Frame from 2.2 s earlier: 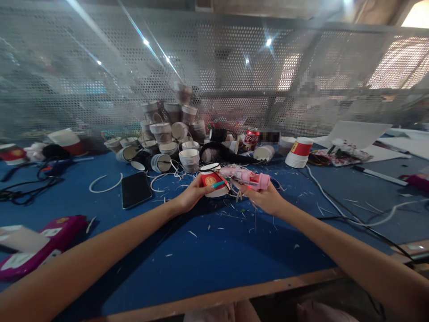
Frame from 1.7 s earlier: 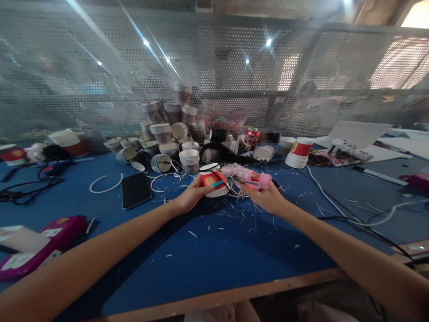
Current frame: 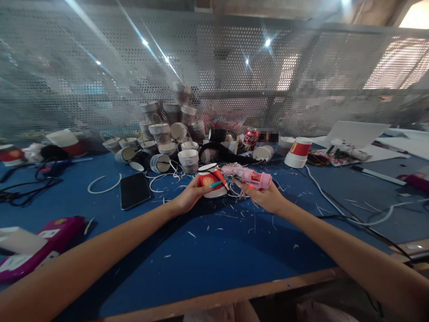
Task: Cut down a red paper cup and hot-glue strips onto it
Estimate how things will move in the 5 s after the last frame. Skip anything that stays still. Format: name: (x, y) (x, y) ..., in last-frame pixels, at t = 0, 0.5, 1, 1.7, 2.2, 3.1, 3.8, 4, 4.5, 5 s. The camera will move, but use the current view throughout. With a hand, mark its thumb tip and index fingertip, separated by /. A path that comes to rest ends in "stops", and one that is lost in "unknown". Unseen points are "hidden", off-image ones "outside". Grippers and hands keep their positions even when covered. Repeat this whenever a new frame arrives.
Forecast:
left hand: (214, 186)/(214, 174) (214, 186)/(214, 173) (216, 187)/(215, 175) (215, 186)/(215, 174) (213, 186)/(214, 173) (222, 195)/(216, 178) (217, 195)/(215, 174) (218, 194)/(215, 175) (217, 198)/(216, 174) (214, 195)/(215, 174)
right hand: (238, 187)/(229, 177) (239, 184)/(231, 175) (236, 190)/(228, 182) (236, 189)/(227, 180) (239, 184)/(231, 177) (247, 208)/(224, 190) unknown

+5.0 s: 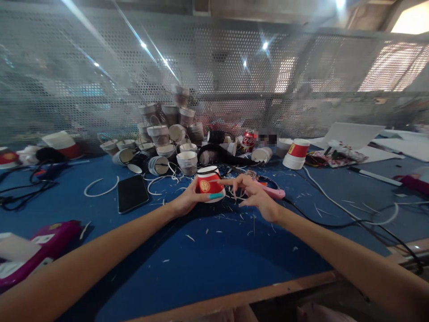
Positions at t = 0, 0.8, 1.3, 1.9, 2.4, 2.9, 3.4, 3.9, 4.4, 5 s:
pink hot glue gun: (268, 191) (250, 181) (254, 169) (254, 179) (252, 180) (254, 179) (254, 180) (254, 181) stops
right hand: (245, 206)/(240, 194) (254, 189)/(254, 175) (253, 177)/(257, 177) (249, 185)/(246, 189) (247, 188)/(246, 194) (248, 187)/(247, 194) (248, 187)/(246, 193) (248, 188)/(245, 191) (248, 189)/(245, 194) (244, 192)/(244, 203)

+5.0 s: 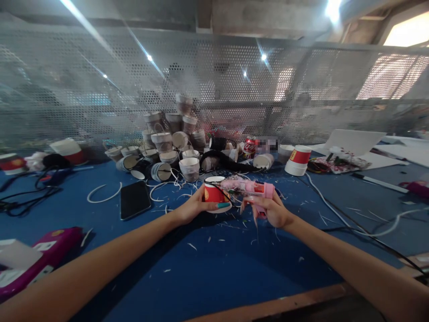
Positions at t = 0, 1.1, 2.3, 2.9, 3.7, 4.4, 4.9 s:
pink hot glue gun: (254, 189) (257, 186) (255, 189) (258, 187) (256, 187) (276, 195) (276, 195)
thin black strip: (219, 188) (215, 185) (217, 187) (216, 185) (218, 184) (223, 186) (228, 186)
right hand: (247, 199)/(247, 210) (251, 194)/(251, 203) (248, 198)/(249, 207) (251, 195)/(255, 206) (262, 190)/(265, 180) (232, 193)/(235, 194) (240, 196)/(249, 209)

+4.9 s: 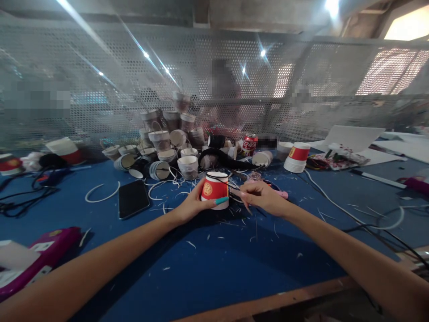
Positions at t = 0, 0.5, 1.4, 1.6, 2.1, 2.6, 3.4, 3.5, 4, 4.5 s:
pink hot glue gun: (268, 188) (268, 188) (268, 188) (268, 188) (268, 188) (268, 188) (268, 188) (268, 188) (256, 186) (255, 184)
thin black strip: (227, 183) (229, 178) (229, 181) (229, 180) (228, 181) (228, 182) (227, 185) (228, 185) (213, 174) (214, 177)
left hand: (219, 202)/(217, 181) (220, 202)/(218, 183) (215, 202)/(219, 183) (215, 203)/(221, 185) (215, 201)/(222, 186) (215, 206)/(222, 190) (211, 209)/(224, 192) (211, 208)/(223, 191) (211, 194)/(215, 180) (213, 194)/(214, 180)
right hand: (238, 194)/(248, 207) (248, 176)/(245, 189) (238, 179)/(239, 194) (238, 178)/(239, 192) (237, 179)/(239, 194) (237, 179)/(240, 195) (236, 181)/(239, 195) (237, 180)/(239, 193) (259, 177)/(267, 170) unknown

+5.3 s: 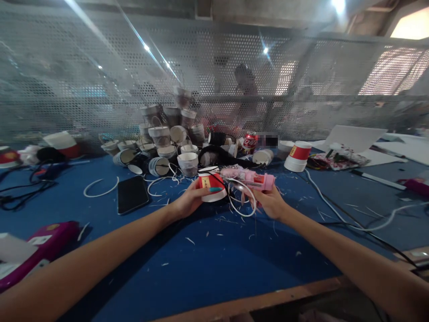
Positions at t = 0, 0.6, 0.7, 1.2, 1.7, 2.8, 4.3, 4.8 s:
red and white paper cup: (212, 184) (211, 183) (212, 183) (209, 183) (212, 184) (215, 190) (201, 172) (210, 186)
pink hot glue gun: (253, 178) (253, 177) (253, 176) (259, 167) (275, 185) stops
thin black strip: (217, 177) (216, 177) (216, 177) (215, 176) (217, 176) (223, 181) (209, 164) (214, 175)
left hand: (215, 190)/(217, 179) (212, 190)/(216, 178) (213, 190)/(216, 178) (210, 187)/(214, 177) (215, 189)/(215, 178) (217, 196)/(219, 182) (196, 176)/(211, 169) (208, 190)/(216, 180)
right hand: (244, 188)/(247, 195) (242, 189)/(250, 195) (242, 188)/(252, 196) (264, 175)/(264, 170) (249, 178)/(248, 168) (237, 188)/(241, 193) (313, 144)/(327, 154) (216, 185)/(225, 184)

